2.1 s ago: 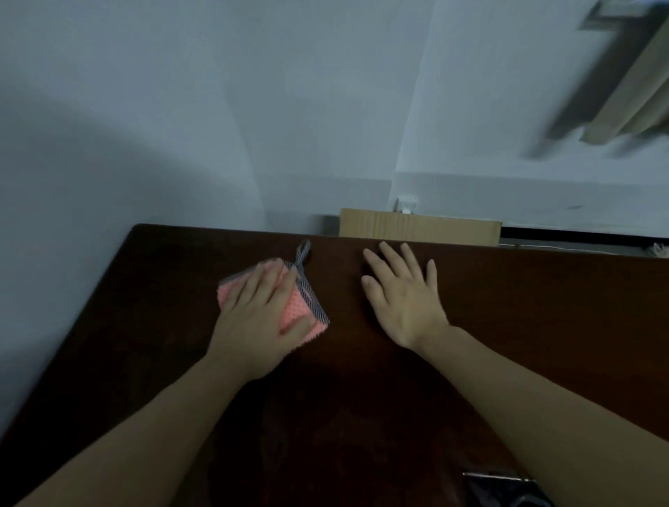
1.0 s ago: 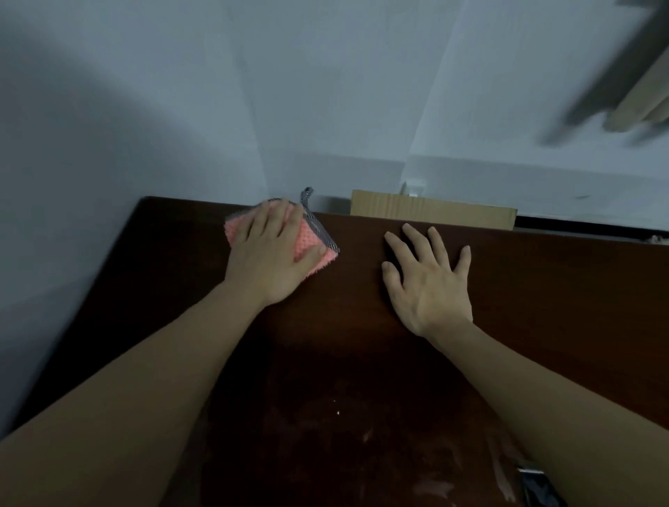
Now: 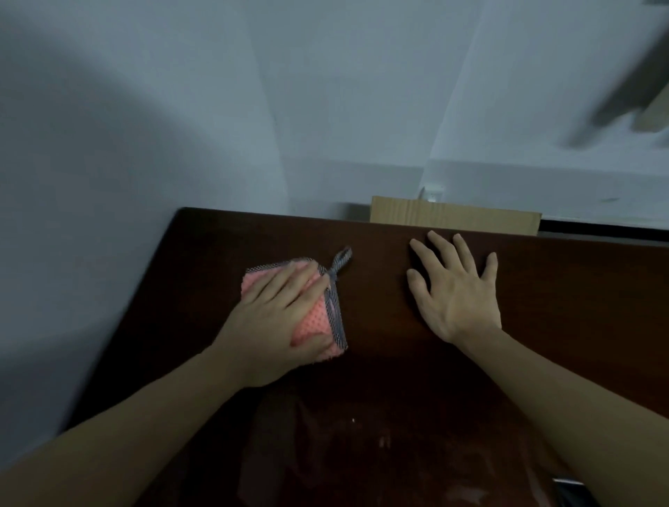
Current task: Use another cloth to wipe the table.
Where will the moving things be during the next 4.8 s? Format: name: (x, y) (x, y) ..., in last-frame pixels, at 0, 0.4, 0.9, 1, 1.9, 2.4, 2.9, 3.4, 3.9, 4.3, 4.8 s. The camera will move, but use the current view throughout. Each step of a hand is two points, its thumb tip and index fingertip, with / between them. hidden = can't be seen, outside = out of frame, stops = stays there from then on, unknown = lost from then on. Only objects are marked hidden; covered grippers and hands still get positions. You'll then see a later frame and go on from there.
pink cloth with checkered trim: (294, 310) (289, 249) (274, 285) (276, 271) (248, 242) (223, 262) (199, 302) (187, 301) (171, 324) (162, 423) (178, 351)
left hand: (332, 332)/(322, 267) (331, 248)/(304, 208) (319, 287)/(293, 235) (321, 268)/(289, 226) (289, 236)/(262, 202) (255, 268)/(246, 221) (232, 319)/(228, 264) (223, 307)/(210, 260) (211, 323)/(190, 271) (205, 428)/(192, 367) (220, 356)/(205, 297)
right hand: (412, 267)/(416, 237) (412, 268)/(415, 238) (412, 268)/(416, 238) (413, 268)/(416, 238) (331, 276)/(334, 241) (330, 276)/(333, 242) (331, 276)/(334, 241) (330, 277)/(333, 242) (332, 277)/(335, 244) (351, 295)/(347, 258) (366, 311)/(358, 277)

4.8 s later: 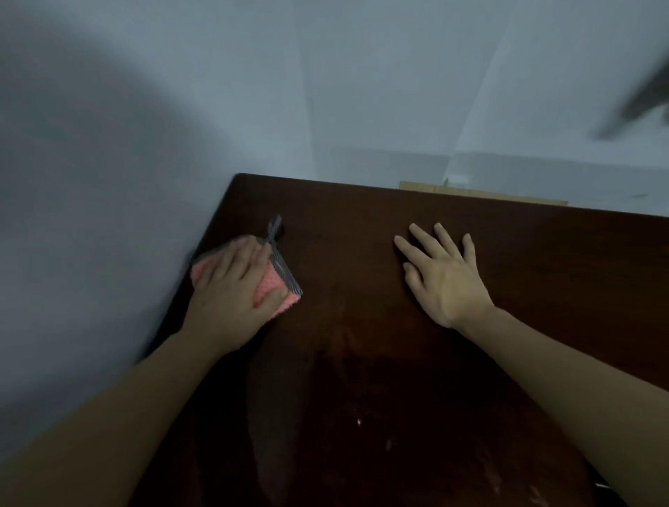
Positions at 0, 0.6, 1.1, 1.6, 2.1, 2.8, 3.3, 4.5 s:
pink cloth with checkered trim: (246, 284) (276, 272) (294, 353) (309, 302) (321, 284) (344, 314) (357, 363) (381, 281)
left hand: (283, 288)/(264, 245) (314, 273)/(291, 228) (341, 362)/(312, 307) (351, 303)/(319, 255) (363, 289)/(331, 239) (397, 314)/(356, 262) (414, 374)/(377, 304) (435, 286)/(399, 234)
right hand: (406, 261)/(398, 234) (406, 259)/(398, 233) (411, 262)/(402, 235) (409, 262)/(399, 236) (408, 263)/(399, 235) (409, 263)/(398, 236) (438, 298)/(426, 261) (464, 318)/(448, 278)

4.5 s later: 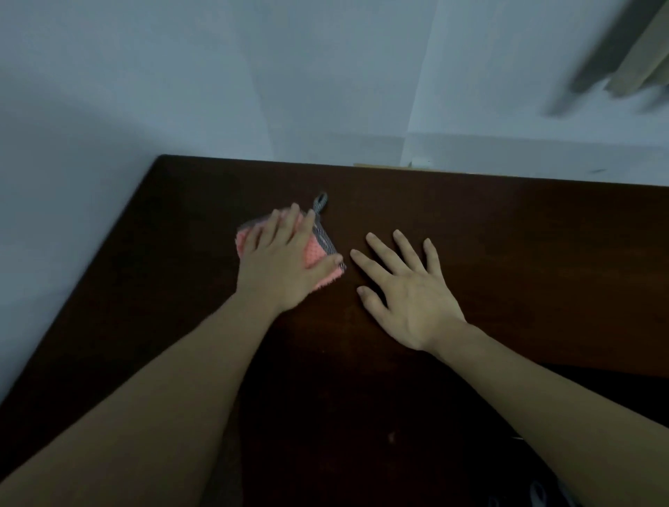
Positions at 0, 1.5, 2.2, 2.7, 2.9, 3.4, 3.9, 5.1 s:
pink cloth with checkered trim: (290, 254) (336, 259) (370, 265) (404, 319) (411, 277) (431, 299) (458, 314) (586, 356)
left hand: (339, 256)/(310, 207) (389, 265)/(358, 212) (425, 272)/(392, 216) (461, 340)/(433, 266) (472, 286)/(435, 228) (402, 266)/(390, 225) (385, 259)/(380, 220) (479, 264)/(474, 232)
right hand: (360, 284)/(354, 248) (416, 275)/(403, 243) (472, 282)/(450, 252) (477, 283)/(453, 252) (496, 279)/(474, 252) (476, 280)/(455, 244) (410, 300)/(409, 255) (529, 345)/(518, 291)

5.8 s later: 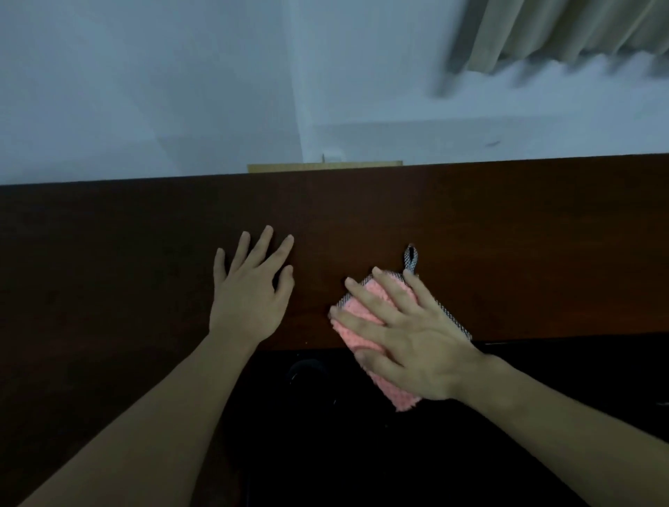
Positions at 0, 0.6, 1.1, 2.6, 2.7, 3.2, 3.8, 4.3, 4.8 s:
pink cloth with checkered trim: (399, 338) (408, 338) (400, 316) (484, 346) (483, 333) (476, 329) (474, 285) (468, 262) (496, 340)
left hand: (288, 263)/(289, 232) (287, 263)/(287, 232) (287, 263)/(286, 229) (352, 296)/(339, 255) (352, 297)/(339, 255) (351, 296)/(339, 255) (353, 296)/(341, 254) (354, 297)/(341, 254) (359, 297)/(348, 255)
right hand: (357, 347)/(334, 305) (363, 342)/(347, 298) (356, 306)/(352, 260) (436, 358)/(413, 307) (437, 340)/(414, 291) (428, 333)/(409, 284) (433, 278)/(420, 235) (423, 252)/(420, 213) (450, 339)/(432, 291)

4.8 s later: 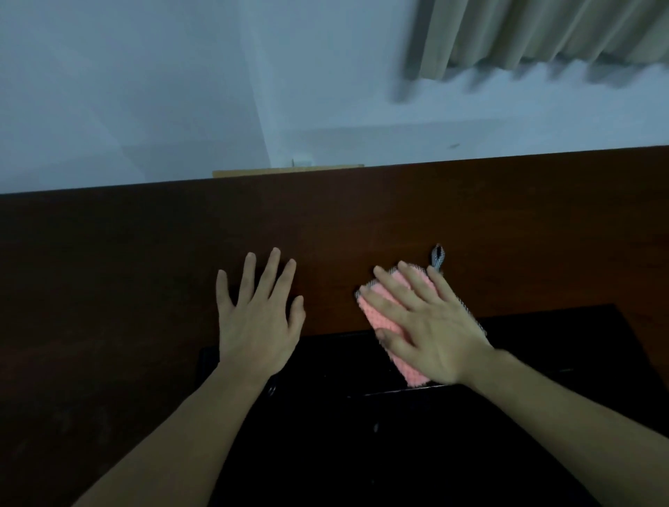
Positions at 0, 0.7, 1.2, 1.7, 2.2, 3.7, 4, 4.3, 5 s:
pink cloth with checkered trim: (420, 323) (462, 302) (490, 324) (463, 259) (462, 252) (499, 268) (547, 330) (511, 243) (505, 241)
left hand: (299, 292)/(290, 253) (376, 282)/(362, 249) (375, 282)/(361, 249) (375, 282)/(362, 249) (377, 281)/(364, 248) (379, 285)/(370, 248) (444, 271)/(432, 236) (450, 276)/(436, 240) (449, 277)/(436, 240)
right hand: (380, 325)/(366, 283) (423, 308)/(402, 266) (448, 339)/(421, 295) (425, 259)/(415, 221) (422, 247)/(418, 212) (462, 263)/(450, 227) (505, 335)/(479, 293) (475, 240)/(465, 206) (467, 241)/(456, 207)

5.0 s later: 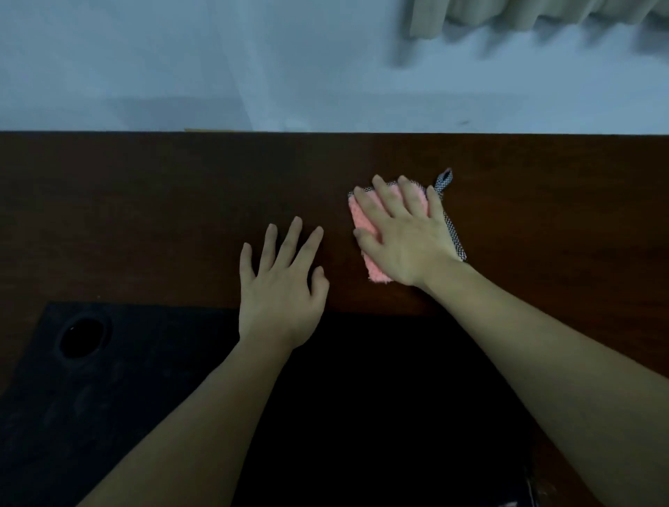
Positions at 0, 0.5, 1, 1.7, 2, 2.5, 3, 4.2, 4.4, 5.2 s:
pink cloth with checkered trim: (405, 231) (424, 291) (424, 342) (444, 342) (455, 261) (500, 349) (500, 262) (533, 276) (528, 241) (548, 242)
left hand: (319, 263)/(317, 221) (320, 262)/(317, 220) (319, 263)/(315, 222) (322, 266)/(324, 225) (322, 267)/(322, 226) (383, 263)/(370, 225) (416, 269)/(405, 232) (417, 268)/(408, 229) (416, 269)/(408, 230) (422, 269)/(409, 231)
right hand: (357, 226)/(359, 186) (378, 287)/(372, 237) (374, 337)/(370, 284) (392, 335)/(389, 282) (408, 250)/(407, 206) (444, 348)/(431, 290) (455, 255)/(450, 208) (485, 261)/(485, 214) (483, 223)/(489, 185) (503, 224)/(512, 185)

